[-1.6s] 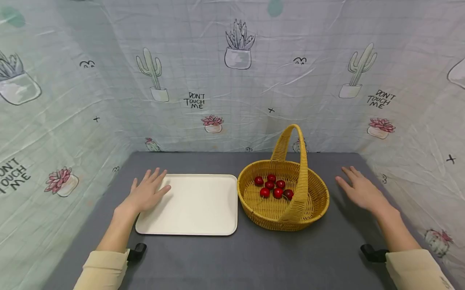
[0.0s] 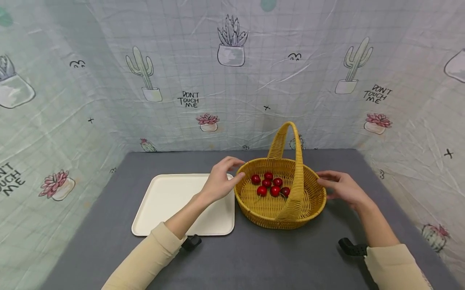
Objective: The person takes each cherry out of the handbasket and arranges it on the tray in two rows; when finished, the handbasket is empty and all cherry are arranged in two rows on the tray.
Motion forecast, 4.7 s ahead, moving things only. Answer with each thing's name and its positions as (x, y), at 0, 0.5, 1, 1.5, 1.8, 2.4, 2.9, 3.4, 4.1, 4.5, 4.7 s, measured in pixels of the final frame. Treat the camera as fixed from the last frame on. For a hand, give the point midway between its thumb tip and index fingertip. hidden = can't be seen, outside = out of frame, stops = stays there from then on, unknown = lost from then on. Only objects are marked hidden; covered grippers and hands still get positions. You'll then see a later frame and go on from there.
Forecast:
red cherry: (255, 180) (255, 180) (255, 180) (256, 178) (258, 177) (261, 178) (262, 180) (260, 181) (252, 177) (243, 176) (238, 176)
left hand: (243, 170) (255, 174) (256, 172) (259, 175) (259, 177) (260, 178) (263, 180) (262, 182) (254, 179) (244, 178) (239, 178)

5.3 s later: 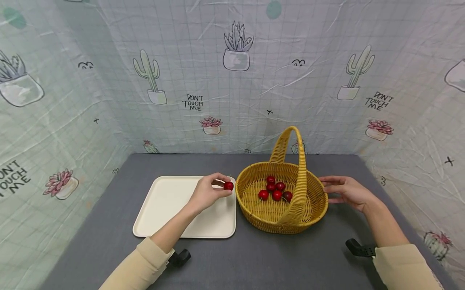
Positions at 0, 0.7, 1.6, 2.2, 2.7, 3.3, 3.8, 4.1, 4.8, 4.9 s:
red cherry: (228, 186) (219, 192) stops
left hand: (230, 188) (220, 194) (220, 195) (218, 194) (222, 181) (243, 175) (262, 179) (268, 182) (267, 191) (267, 192)

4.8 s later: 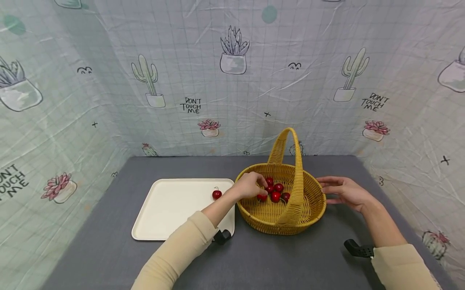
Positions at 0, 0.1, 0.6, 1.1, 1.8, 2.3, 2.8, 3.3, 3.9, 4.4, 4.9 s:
red cherry: (262, 197) (262, 197) (263, 195) (264, 194) (263, 189) (261, 186) (259, 182) (253, 179) (243, 177) (232, 179) (219, 183)
left hand: (266, 192) (266, 193) (265, 196) (265, 196) (265, 189) (263, 187) (262, 184) (254, 176) (242, 178) (233, 181) (220, 185)

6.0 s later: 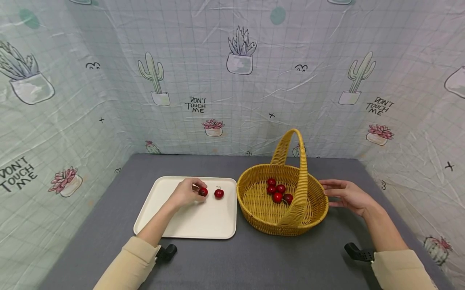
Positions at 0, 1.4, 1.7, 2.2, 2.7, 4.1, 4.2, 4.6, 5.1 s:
left hand: (204, 195) (205, 193) (205, 193) (206, 184) (228, 177) (274, 187) (276, 189) (281, 195) (282, 198)

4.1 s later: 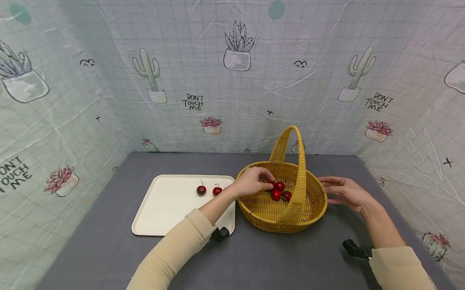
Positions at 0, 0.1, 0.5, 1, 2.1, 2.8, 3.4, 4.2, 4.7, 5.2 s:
red cherry: (276, 195) (276, 195) (276, 195) (278, 195) (275, 195) (268, 186) (248, 179) (220, 182) (208, 185) (196, 183)
left hand: (272, 184) (274, 187) (280, 193) (280, 195) (277, 199) (270, 187) (250, 181) (222, 184) (209, 185) (197, 184)

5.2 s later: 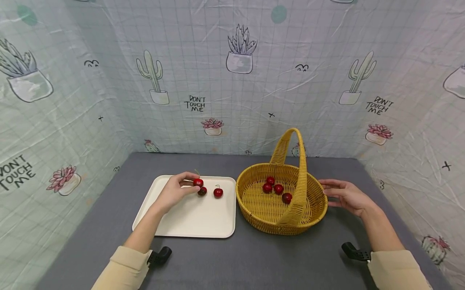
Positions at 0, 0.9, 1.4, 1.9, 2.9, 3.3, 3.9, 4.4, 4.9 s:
red cherry: (198, 184) (189, 189) stops
left hand: (198, 184) (188, 189) (185, 190) (183, 190) (189, 181) (207, 178) (234, 178) (252, 182) (272, 189)

